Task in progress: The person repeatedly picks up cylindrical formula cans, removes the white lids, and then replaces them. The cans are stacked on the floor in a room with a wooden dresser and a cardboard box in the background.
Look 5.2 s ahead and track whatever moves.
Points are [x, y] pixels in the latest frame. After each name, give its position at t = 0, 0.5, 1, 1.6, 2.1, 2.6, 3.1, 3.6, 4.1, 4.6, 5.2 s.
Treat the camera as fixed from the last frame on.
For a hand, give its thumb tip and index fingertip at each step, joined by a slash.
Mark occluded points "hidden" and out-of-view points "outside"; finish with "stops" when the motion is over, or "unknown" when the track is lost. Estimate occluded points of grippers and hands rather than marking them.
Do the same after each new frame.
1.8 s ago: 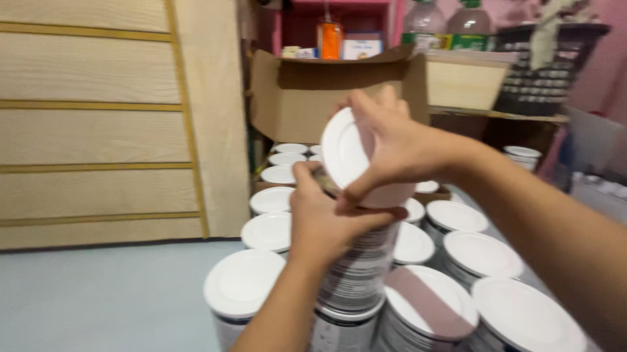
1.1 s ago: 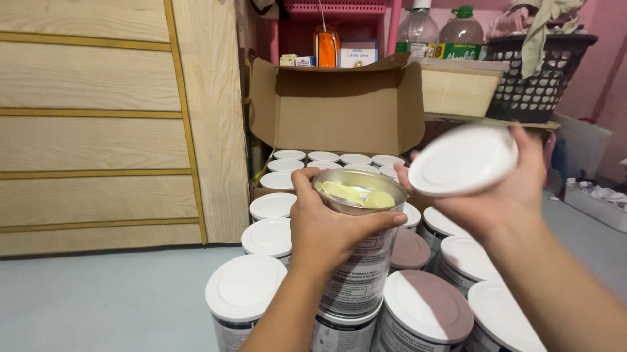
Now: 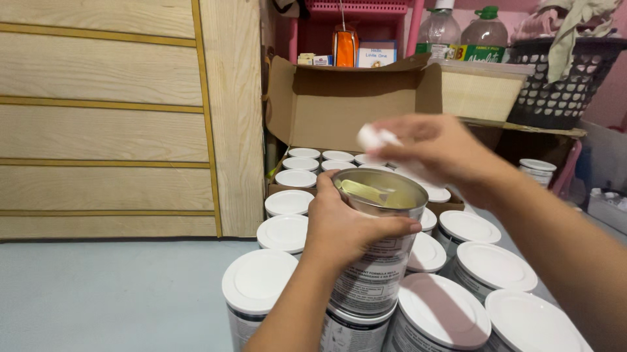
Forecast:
white plastic lid: [392, 147] [368, 183] [365, 181] [500, 211] [480, 157] [379, 159] [380, 185] [477, 154] [467, 229] [384, 150] [379, 165]
left hand: [412, 225]/[344, 177] [408, 227]/[345, 172] [404, 223]/[345, 169] [414, 226]/[343, 172] [411, 224]/[342, 170] [407, 225]/[316, 171] [409, 225]/[325, 169] [408, 223]/[324, 167] [409, 222]/[324, 166] [407, 223]/[323, 169] [407, 225]/[315, 164]
right hand: [383, 151]/[375, 133] [349, 206]/[347, 174] [350, 200]/[346, 171] [560, 184]/[486, 182] [523, 107]/[476, 115] [364, 176]/[356, 149] [357, 204]/[343, 174] [538, 124]/[475, 113] [522, 222]/[467, 198] [364, 162]/[365, 139] [365, 173]/[360, 156]

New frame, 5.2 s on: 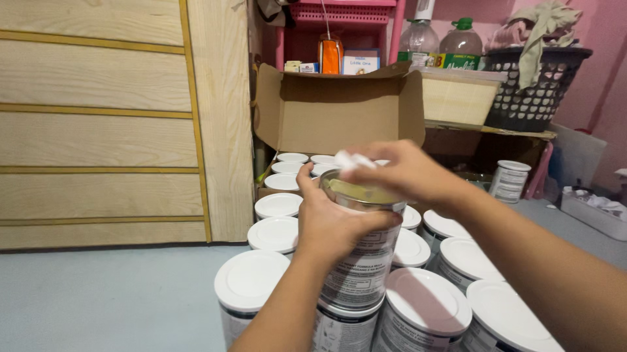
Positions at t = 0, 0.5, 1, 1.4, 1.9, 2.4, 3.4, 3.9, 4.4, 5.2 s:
white plastic lid: [364, 164] [448, 198] [426, 170] [358, 159] [355, 173] [431, 164] [381, 160] [346, 182] [398, 154] [441, 162]
left hand: [392, 220]/[303, 165] [395, 220]/[308, 167] [393, 218]/[315, 169] [392, 222]/[318, 172] stops
right hand: [352, 172]/[347, 156] [492, 178]/[438, 174] [453, 127]/[409, 137] [349, 163]/[351, 167] [333, 181]/[340, 169] [464, 127]/[415, 131] [370, 128]/[367, 133] [323, 203]/[326, 167] [395, 118]/[382, 134] [484, 124]/[429, 126]

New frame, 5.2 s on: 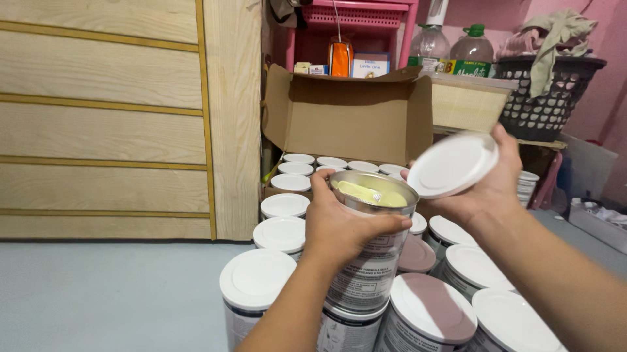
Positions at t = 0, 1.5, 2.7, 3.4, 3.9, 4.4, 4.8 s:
white plastic lid: [453, 164] [375, 189] [378, 192] [366, 200] [358, 195] [358, 188] [366, 179]
left hand: [402, 223]/[332, 170] [344, 164]/[348, 179] [353, 167]/[341, 166] [353, 176]/[353, 175] [347, 170]/[353, 181] [343, 165]/[349, 177] [343, 165]/[354, 181]
right hand: [498, 127]/[442, 128] [365, 168]/[362, 161] [394, 182]/[388, 183] [362, 191]/[358, 179] [346, 207]/[355, 173] [344, 213]/[351, 167] [349, 196]/[369, 146]

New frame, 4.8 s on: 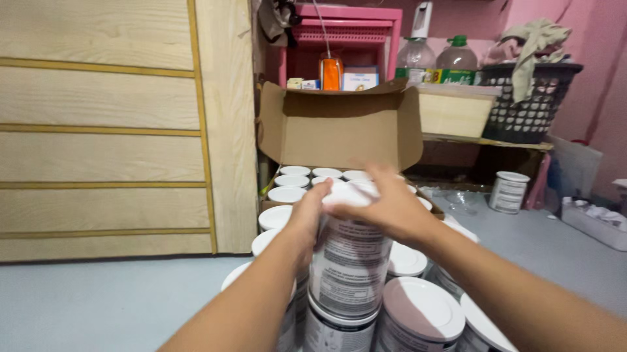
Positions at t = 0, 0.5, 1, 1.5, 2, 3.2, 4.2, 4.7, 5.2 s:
formula can: [350, 258] [351, 262] [342, 222] [347, 229] [347, 217] [346, 262] [340, 271] [337, 276] [337, 276]
white plastic lid: [351, 196] [352, 205] [343, 180] [350, 188] [352, 177] [341, 244] [339, 255] stops
formula can: hidden hidden [304, 279] [304, 279] [304, 279] [304, 279] [289, 266] [283, 243] [329, 182]
white plastic lid: [265, 242] [265, 242] [265, 242] [265, 242] [265, 242] [265, 242] [275, 241] [287, 210] [344, 136]
left hand: [328, 183]/[341, 198] [325, 203]/[319, 210] [318, 180]/[317, 183] [329, 185]/[325, 188] [333, 183]/[327, 189] [322, 238]/[313, 237] [270, 263]/[261, 260] [286, 203]/[281, 205] [334, 109]/[327, 111]
right hand: [333, 213]/[352, 164] [370, 199]/[373, 218] [361, 177]/[366, 188] [364, 179]/[364, 195] [367, 177]/[363, 192] [349, 245]/[364, 246] [291, 269]/[300, 245] [292, 239]/[311, 191] [351, 137]/[384, 90]

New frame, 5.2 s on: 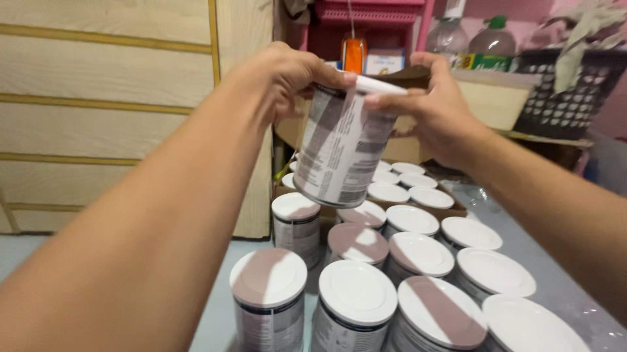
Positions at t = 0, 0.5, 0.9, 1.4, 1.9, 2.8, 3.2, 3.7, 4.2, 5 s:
formula can: [345, 145] [412, 188] [402, 254] [409, 259] [410, 270] [411, 259] [406, 257] [405, 258] [403, 257] [400, 248]
white plastic lid: [364, 83] [421, 111] [411, 186] [419, 193] [419, 203] [412, 194] [412, 191] [411, 191] [408, 191] [489, 98]
left hand: [355, 71]/[347, 76] [393, 131]/[372, 117] [390, 204]/[374, 181] [415, 230]/[390, 185] [432, 257]/[365, 181] [427, 251]/[382, 184] [421, 252]/[380, 180] [420, 252]/[382, 181] [419, 250]/[379, 182] [419, 247]/[383, 182]
right hand: [371, 103]/[412, 53] [435, 142]/[468, 68] [422, 215]/[448, 147] [428, 215]/[437, 163] [442, 236]/[432, 200] [391, 168]/[400, 172] [395, 163]/[410, 173] [399, 161]/[410, 168] [378, 170]/[409, 172] [532, 70]/[472, 67]

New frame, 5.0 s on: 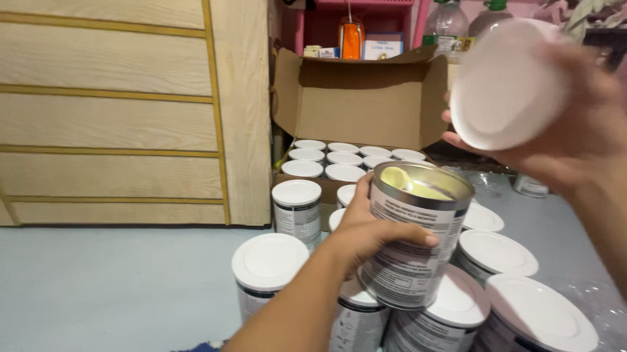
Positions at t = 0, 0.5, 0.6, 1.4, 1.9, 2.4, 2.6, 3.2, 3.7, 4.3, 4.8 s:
white plastic lid: [509, 86] [530, 193] [527, 197] [418, 163] [447, 152] [530, 191] [528, 205] [411, 150] [430, 149] [504, 183] [493, 128]
right hand: [550, 58]/[483, 56] [594, 201]/[518, 182] [585, 194]/[520, 179] [401, 169]/[423, 116] [436, 123]/[432, 127] [620, 200]/[530, 187] [616, 194]/[518, 190] [383, 174]/[396, 140] [407, 130]/[407, 145] [571, 176]/[480, 160] [521, 75]/[474, 101]

